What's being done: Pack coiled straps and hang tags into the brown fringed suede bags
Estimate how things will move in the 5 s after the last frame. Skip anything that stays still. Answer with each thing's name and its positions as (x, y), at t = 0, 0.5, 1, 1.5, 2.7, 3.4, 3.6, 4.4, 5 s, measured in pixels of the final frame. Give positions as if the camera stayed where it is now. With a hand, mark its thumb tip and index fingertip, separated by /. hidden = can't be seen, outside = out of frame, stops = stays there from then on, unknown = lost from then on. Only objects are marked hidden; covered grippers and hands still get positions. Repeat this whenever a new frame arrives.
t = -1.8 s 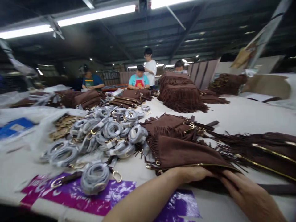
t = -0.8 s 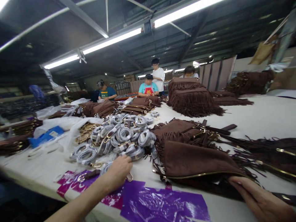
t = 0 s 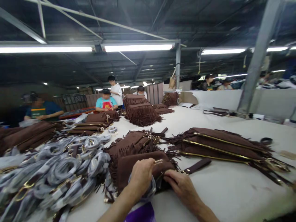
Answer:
brown fringed suede bag: (141, 166) (141, 170) (142, 169) (142, 169) (142, 169) (142, 169) (142, 169) (142, 169) (138, 171)
coiled strap in grey wrap: (143, 187) (146, 191) (149, 190) (152, 195) (152, 196) (150, 194) (150, 194) (150, 196) (167, 200)
left hand: (153, 165)/(156, 170) (154, 171)/(153, 158) (159, 174)/(162, 166) (161, 169)/(162, 178) (167, 171)/(166, 173) (166, 172)/(168, 179) (166, 173)/(168, 179) (152, 164)/(155, 162) (133, 189)/(135, 191)
right hand: (165, 177)/(163, 181) (164, 175)/(165, 182) (163, 174)/(166, 182) (163, 173)/(165, 182) (171, 170)/(168, 172) (170, 171)/(169, 173) (169, 171)/(168, 173) (167, 193)/(160, 182) outside/(169, 210)

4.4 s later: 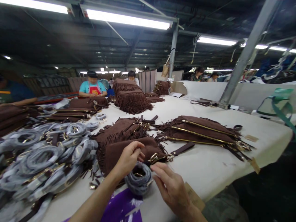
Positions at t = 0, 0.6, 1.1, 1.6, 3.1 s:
brown fringed suede bag: (132, 154) (126, 158) (131, 155) (129, 155) (122, 168)
coiled strap in grey wrap: (138, 178) (154, 181) (133, 171) hidden hidden
left hand: (141, 150)/(144, 148) (121, 173)/(123, 175) (124, 159)/(129, 161) (124, 159)/(128, 162) (96, 199)/(94, 210)
right hand: (155, 175)/(148, 166) (164, 197)/(155, 189) (139, 183)/(137, 177) unknown

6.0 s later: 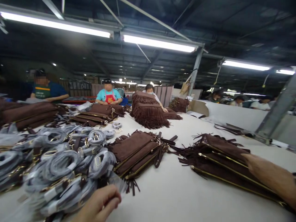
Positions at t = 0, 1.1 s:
brown fringed suede bag: (227, 150) (255, 164)
brown fringed suede bag: (133, 146) (146, 168)
left hand: (121, 196)/(119, 207) (127, 185)/(132, 187)
right hand: (244, 161)/(236, 161) (185, 175)/(181, 170)

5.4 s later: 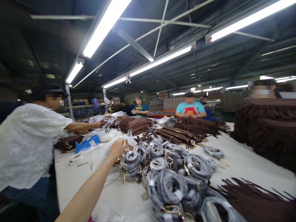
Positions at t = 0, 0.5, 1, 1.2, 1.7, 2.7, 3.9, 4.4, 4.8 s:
kraft paper hang tag: (125, 144) outside hidden hidden hidden hidden hidden hidden hidden
left hand: (125, 142)/(126, 146) outside unknown

